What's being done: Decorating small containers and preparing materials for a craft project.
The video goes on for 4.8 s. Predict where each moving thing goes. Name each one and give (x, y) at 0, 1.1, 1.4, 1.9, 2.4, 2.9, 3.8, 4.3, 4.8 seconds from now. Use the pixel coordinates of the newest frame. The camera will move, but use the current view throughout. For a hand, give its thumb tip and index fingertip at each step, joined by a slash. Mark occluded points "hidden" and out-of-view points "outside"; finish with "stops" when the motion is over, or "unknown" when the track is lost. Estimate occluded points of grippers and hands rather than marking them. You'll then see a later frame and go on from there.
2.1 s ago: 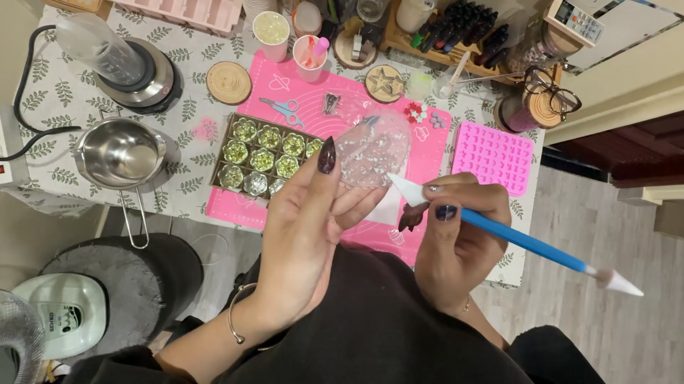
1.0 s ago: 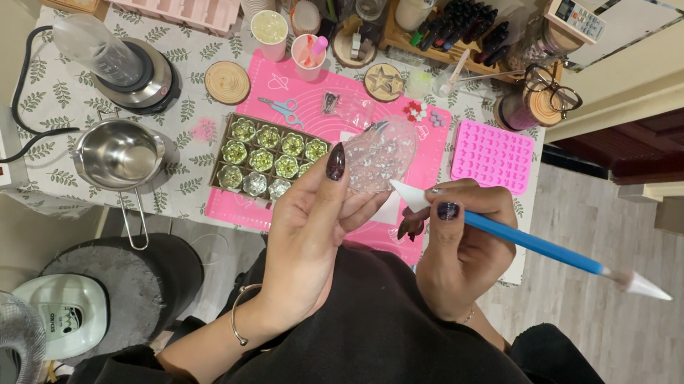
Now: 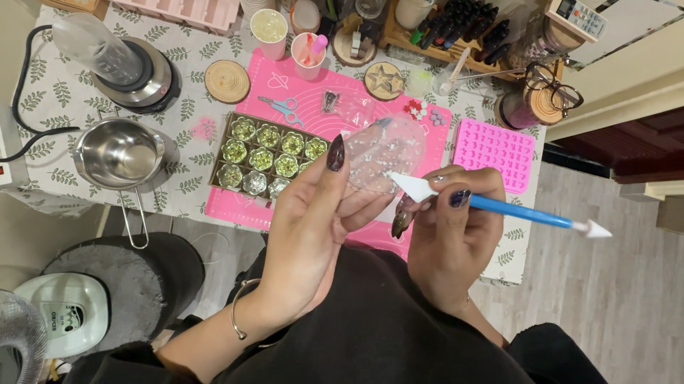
blue tool with white silicone tips: (502, 207) (483, 174) (504, 221) (520, 211) (510, 228) (499, 228) (496, 231) (496, 226) (469, 214)
left hand: (336, 162)/(369, 144) (336, 161)/(368, 172) (333, 164)/(364, 172) (334, 163)/(371, 153) (341, 167)/(375, 156) (333, 160)/(359, 182) (348, 169)/(381, 168) (352, 167)/(384, 167) (347, 161)/(368, 184)
right hand: (457, 189)/(444, 191) (448, 170)/(436, 173) (439, 198)/(438, 186) (444, 190)/(440, 196) (434, 196)/(436, 196) (415, 199)/(419, 195) (412, 199)/(414, 197) (421, 196)/(419, 195) (409, 188)/(407, 183)

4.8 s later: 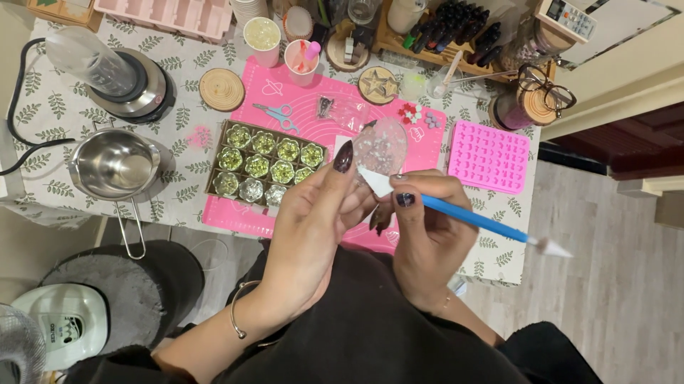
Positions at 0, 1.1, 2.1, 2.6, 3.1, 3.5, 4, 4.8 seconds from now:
clear round plastic disc: (379, 149) (365, 139) (360, 146) (371, 161) (342, 121) (330, 135) (326, 134) (333, 142)
blue tool with white silicone tips: (465, 214) (447, 202) (452, 205) (484, 203) (440, 115) (418, 124) (441, 140) (438, 152)
left hand: (343, 164)/(364, 187) (327, 156)/(350, 168) (318, 162)/(343, 169) (329, 165)/(363, 169) (313, 109)/(345, 116) (305, 125)/(331, 121) (293, 122)/(324, 113) (305, 125)/(333, 120)
right hand: (405, 189)/(403, 185) (401, 186)/(397, 180) (408, 185)/(398, 181) (425, 182)/(419, 169) (402, 107)/(389, 105) (386, 116)/(378, 115) (399, 126)/(391, 129) (389, 136)/(385, 136)

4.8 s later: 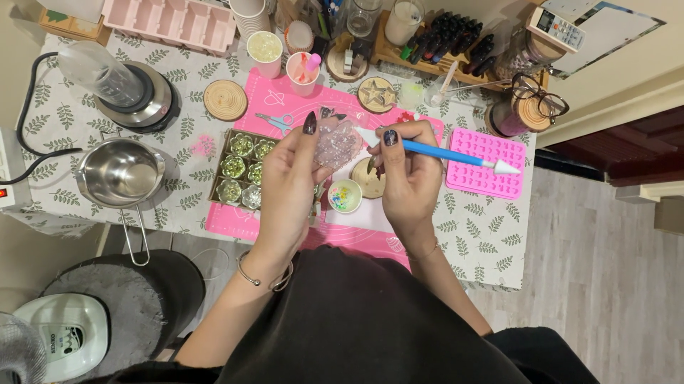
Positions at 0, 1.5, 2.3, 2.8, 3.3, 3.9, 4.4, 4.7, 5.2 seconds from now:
clear round plastic disc: (337, 143) (345, 155) (340, 189) (341, 193) (341, 192) (343, 192) (339, 188) stops
blue tool with white silicone tips: (436, 150) (444, 161) (386, 168) (369, 162) (371, 162) (372, 164) (370, 167) (375, 175) (369, 174)
left hand: (311, 127)/(337, 122) (322, 137)/(347, 137) (328, 176)/(337, 178) (329, 175)/(336, 181) (332, 176)/(339, 184) (333, 177)/(341, 181) stops
right hand: (389, 136)/(386, 136) (401, 150)/(396, 150) (371, 172)/(361, 172) (356, 167)/(354, 168) (359, 167)/(357, 167) (360, 168)/(357, 169) (360, 173)/(358, 173) (364, 180)/(363, 181) (355, 180)/(354, 178)

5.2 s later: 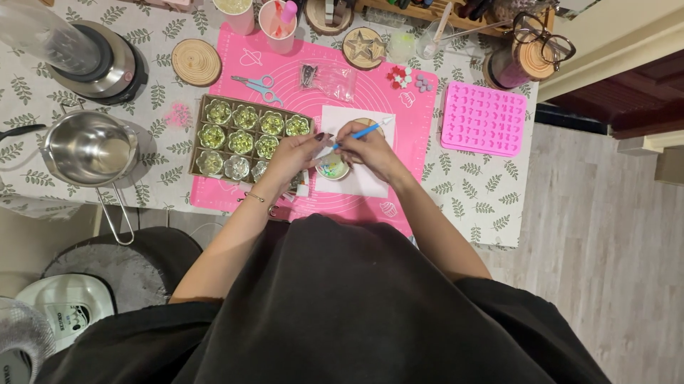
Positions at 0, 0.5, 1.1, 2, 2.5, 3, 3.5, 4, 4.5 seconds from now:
clear round plastic disc: (324, 153) (322, 153) (320, 151) (318, 152) (327, 140) (356, 128) (362, 145) stops
blue tool with white silicone tips: (357, 135) (374, 140) (393, 143) (385, 145) (421, 162) (429, 174) (418, 167) (410, 170) (420, 166)
left hand: (319, 141)/(329, 142) (317, 141)/(328, 140) (317, 142)/(325, 143) (313, 142)/(324, 139) (317, 127)/(328, 126) (359, 117)/(354, 122) (342, 128)/(342, 127) (342, 174)/(347, 159) (345, 181)/(335, 138)
right hand: (342, 143)/(340, 141) (355, 151)/(355, 149) (378, 143)/(376, 143) (373, 145)/(371, 142) (410, 157)/(406, 151) (420, 169)/(414, 166) (406, 166)/(402, 161) (397, 167)/(391, 163) (407, 164)/(401, 157)

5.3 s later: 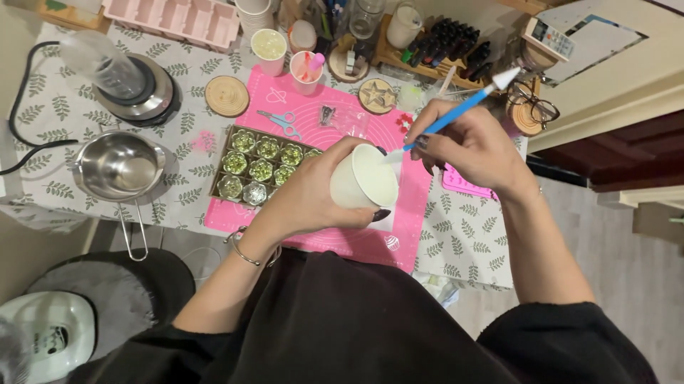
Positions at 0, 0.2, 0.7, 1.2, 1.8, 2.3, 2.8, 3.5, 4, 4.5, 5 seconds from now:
blue tool with white silicone tips: (453, 115) (455, 120) (463, 137) (443, 141) (475, 184) (489, 178) (404, 137) (358, 134) (343, 98) (236, 67) (254, 94)
paper cup with blue, green and yellow bits: (366, 178) (364, 180) (365, 171) (364, 163) (360, 165) (359, 158) (254, 123) (257, 82) (258, 87) stops
left hand: (373, 216)/(370, 154) (373, 214)/(370, 155) (378, 199)/(366, 143) (378, 185)/(356, 128) (380, 194)/(356, 129) (384, 191)/(357, 127) (273, 128)/(245, 111) (269, 94)/(247, 67) (204, 97)/(179, 74) outside outside
right hand: (429, 145)/(415, 142) (428, 148)/(416, 148) (435, 160)/(424, 159) (416, 157)/(403, 155) (446, 185)/(433, 182) (462, 175)/(450, 173) (384, 139)/(369, 129) (345, 131)/(338, 121) (337, 94)/(324, 84) (229, 64)/(213, 60) (248, 91)/(240, 85)

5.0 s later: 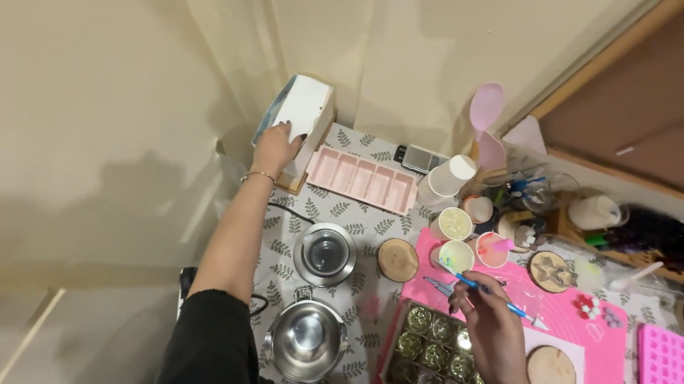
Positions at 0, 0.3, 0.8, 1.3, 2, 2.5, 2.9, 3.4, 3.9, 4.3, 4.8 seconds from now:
blue tool with white silicone tips: (492, 295) (488, 295) (485, 294) (489, 299) (489, 299) (492, 299) (491, 294) (492, 301) (492, 300) (487, 293) (493, 269)
white paper tissue: (302, 107) (302, 107) (302, 107) (302, 107) (302, 107) (307, 111) (312, 112) (314, 123) (314, 123) (306, 114) (278, 78)
left hand: (303, 137)/(295, 124) (304, 145)/(295, 125) (297, 139)/(291, 123) (303, 143)/(295, 122) (300, 140)/(299, 119) (295, 136)/(293, 128) (300, 111)/(310, 85) (306, 96)/(319, 86) (307, 99)/(314, 85) (314, 75)/(311, 69) (232, 47)/(236, 38)
right hand: (485, 291)/(468, 277) (479, 291)/(463, 276) (482, 293)/(465, 277) (483, 297)/(465, 280) (480, 294)/(464, 279) (483, 292)/(466, 277) (487, 295)/(471, 280) (490, 302)/(475, 287) (483, 299)/(469, 284) (481, 290)/(466, 277) (487, 269)/(465, 252)

